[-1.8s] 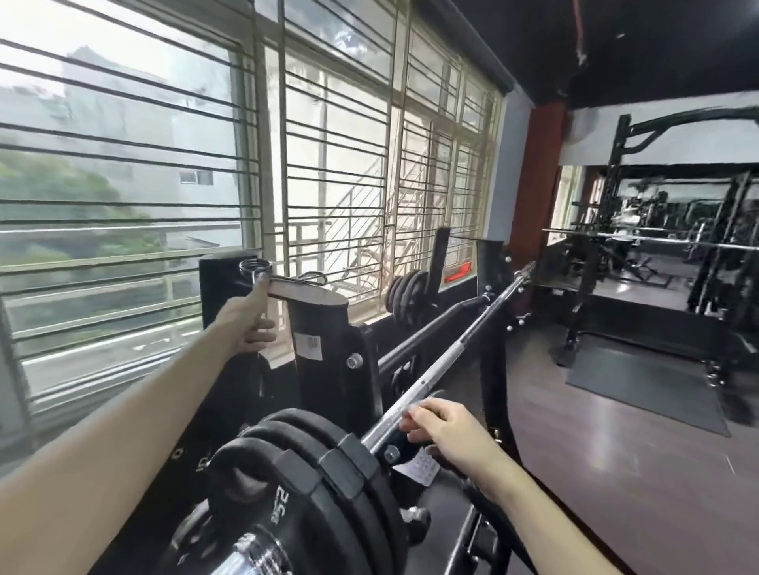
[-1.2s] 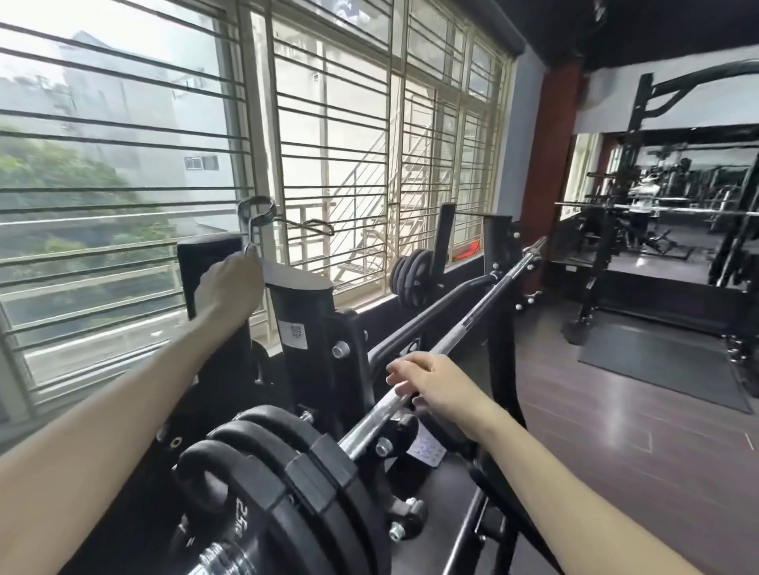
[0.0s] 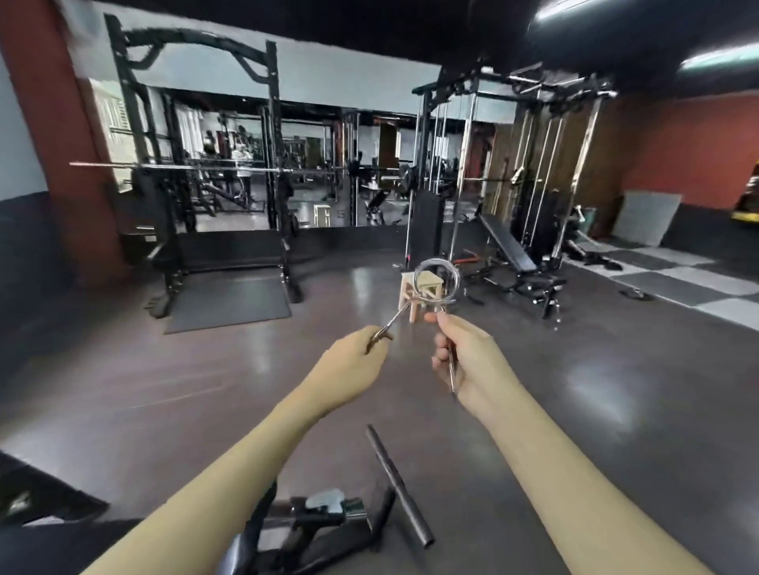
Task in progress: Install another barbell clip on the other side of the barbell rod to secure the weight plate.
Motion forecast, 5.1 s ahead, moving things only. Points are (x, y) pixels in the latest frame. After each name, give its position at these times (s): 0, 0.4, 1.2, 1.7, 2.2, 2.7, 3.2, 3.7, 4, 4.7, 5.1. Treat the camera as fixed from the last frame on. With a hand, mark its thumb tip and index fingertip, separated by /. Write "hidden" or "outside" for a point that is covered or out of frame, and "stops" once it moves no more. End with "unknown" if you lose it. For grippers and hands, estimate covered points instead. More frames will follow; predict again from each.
chrome spring barbell clip: (432, 299) (467, 263) (449, 234) (369, 217) (281, 201) (191, 194) (107, 190) (36, 183) outside outside outside
left hand: (383, 340)/(391, 347) (449, 286)/(451, 305) (454, 241)/(460, 245) (376, 222)/(378, 229) (282, 212)/(285, 215) (177, 185)/(178, 192) (90, 185)/(91, 185) (45, 182)/(28, 178) outside outside outside
right hand: (437, 318)/(423, 319) (473, 275)/(465, 276) (438, 245)/(430, 247) (360, 226)/(356, 227) (285, 202)/(285, 204) (198, 197)/(197, 202) (117, 194)/(115, 198) (21, 169)/(22, 174) outside outside outside

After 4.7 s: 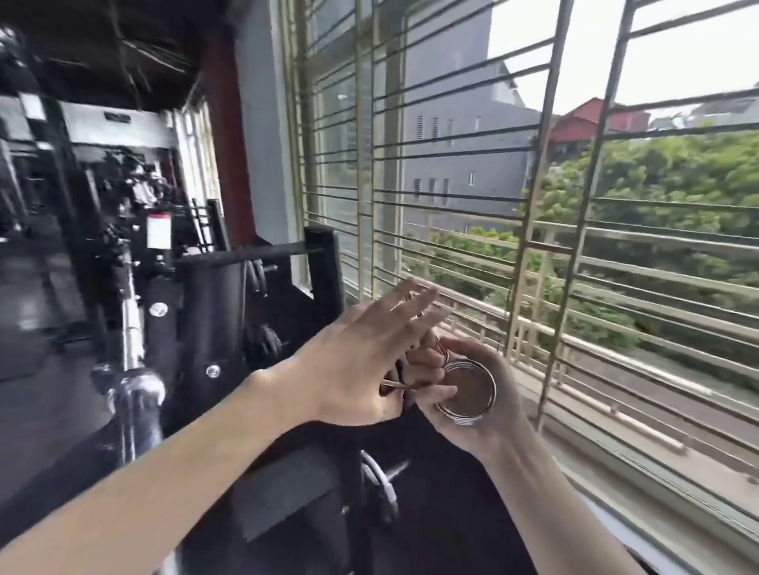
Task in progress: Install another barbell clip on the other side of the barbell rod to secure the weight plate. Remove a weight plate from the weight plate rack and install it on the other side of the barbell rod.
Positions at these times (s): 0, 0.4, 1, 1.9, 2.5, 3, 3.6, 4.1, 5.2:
chrome spring barbell clip: (457, 387) (321, 285) (259, 238) (262, 244) (247, 247) stops
black 2.5 kg weight plate: hidden hidden hidden hidden (404, 340) (404, 340) (409, 348) (426, 320) (399, 369)
left hand: (412, 388)/(444, 303) (299, 307)/(291, 260) (254, 254)/(235, 245) (254, 256)/(239, 232) (368, 216)/(361, 225) (401, 298)/(394, 304) (388, 323)/(374, 325) (416, 303)/(405, 298) (293, 363)/(297, 375)
right hand: (432, 343)/(421, 343) (326, 265)/(315, 280) (263, 245)/(270, 235) (263, 252)/(263, 219) (379, 234)/(373, 242) (401, 320)/(397, 329) (390, 342)/(389, 373) (420, 317)/(406, 350) (371, 302)/(369, 323)

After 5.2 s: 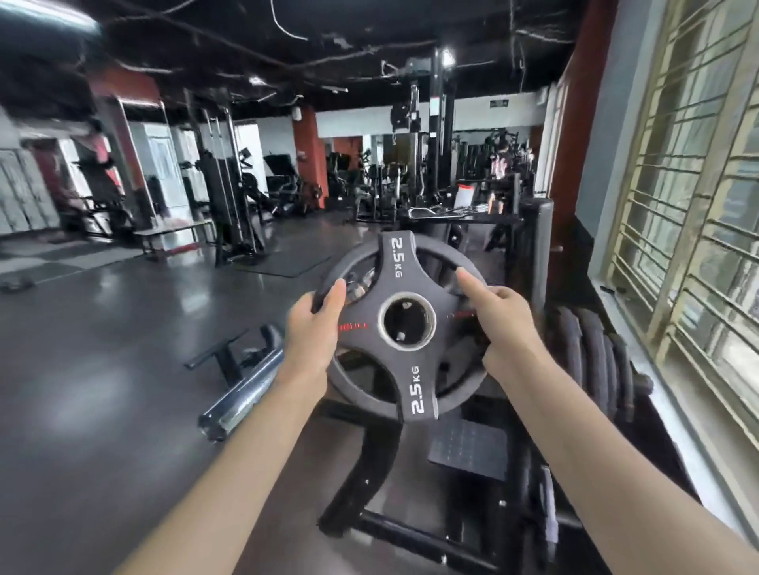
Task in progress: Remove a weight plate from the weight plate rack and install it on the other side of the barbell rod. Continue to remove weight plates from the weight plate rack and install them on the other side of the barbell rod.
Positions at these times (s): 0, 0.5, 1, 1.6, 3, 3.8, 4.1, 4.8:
black 2.5 kg weight plate: (407, 322) (203, 389) (203, 434) (260, 377) (347, 288) stops
black 2.5 kg weight plate: (623, 377) (623, 377) (623, 377) (623, 377) (623, 377) (599, 404) (599, 404) (674, 355)
left hand: (341, 281)/(350, 294) (91, 327)/(113, 351) (132, 392)/(172, 408) (223, 331)/(250, 341) (458, 240)/(468, 240) (625, 348)/(605, 334) (617, 349)/(615, 348) (671, 301)/(662, 299)
right hand: (456, 269)/(465, 292) (258, 326)/(269, 351) (242, 362)/(262, 382) (279, 330)/(294, 341) (535, 271)/(522, 283) (638, 376)/(608, 410) (637, 375)/(610, 414) (717, 345)/(682, 371)

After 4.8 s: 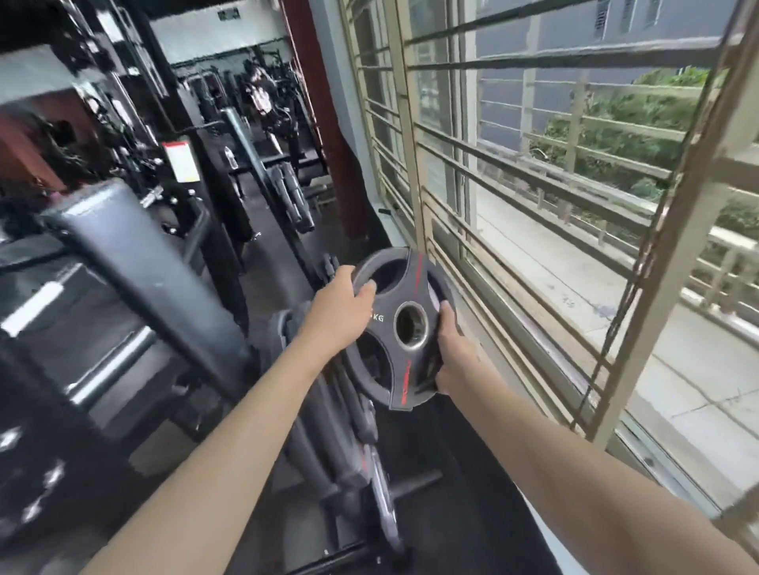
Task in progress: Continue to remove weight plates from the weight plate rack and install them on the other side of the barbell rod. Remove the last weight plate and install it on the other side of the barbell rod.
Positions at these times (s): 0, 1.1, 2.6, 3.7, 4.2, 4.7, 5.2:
black 2.5 kg weight plate: (407, 326) hidden hidden outside outside outside outside

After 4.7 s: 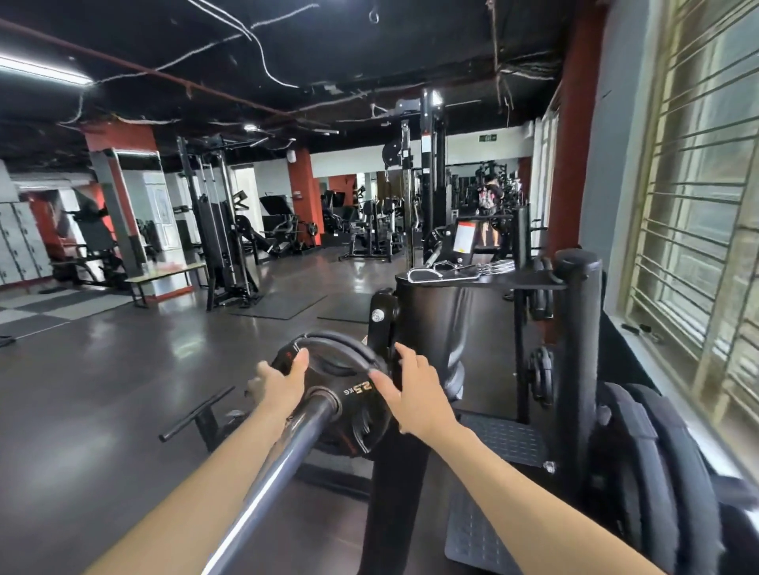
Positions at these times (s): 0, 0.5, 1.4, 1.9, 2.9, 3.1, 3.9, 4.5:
black 2.5 kg weight plate: hidden (720, 486) (703, 502) (687, 505) outside outside outside outside
left hand: (301, 351)/(262, 365) (496, 395)/(501, 401) (688, 434)/(657, 430) (674, 437)/(661, 439) outside/(746, 434) outside (316, 504)/(300, 435) outside
right hand: (375, 372)/(398, 346) (630, 448)/(613, 447) (729, 477)/(692, 521) (733, 473)/(680, 499) outside outside (569, 460)/(536, 474) outside

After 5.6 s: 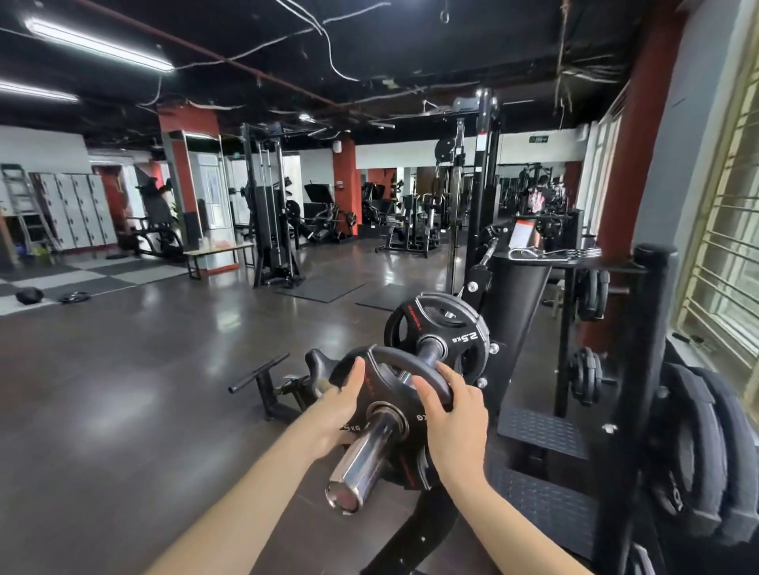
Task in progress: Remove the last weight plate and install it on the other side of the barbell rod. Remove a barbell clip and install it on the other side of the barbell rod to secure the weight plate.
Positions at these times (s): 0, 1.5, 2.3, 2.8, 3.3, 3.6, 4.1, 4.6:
chrome spring barbell clip: (560, 254) (560, 254) (568, 250) (571, 224) (426, 294) (361, 350) (334, 424) (315, 500)
black 2.5 kg weight plate: (387, 417) (433, 347) stops
left hand: (360, 352)/(336, 380) (418, 294)/(418, 306) (417, 285)/(415, 300) (427, 267)/(427, 284) (415, 254)/(425, 285) (351, 313)/(368, 339) (320, 369)/(348, 398) (305, 450)/(330, 486)
right hand: (419, 378)/(433, 362) (451, 319)/(471, 301) (520, 237)/(502, 256) (530, 264)/(525, 255) (471, 320)/(460, 328) (370, 406)/(429, 332) (370, 507)/(432, 389) (403, 561)/(406, 498)

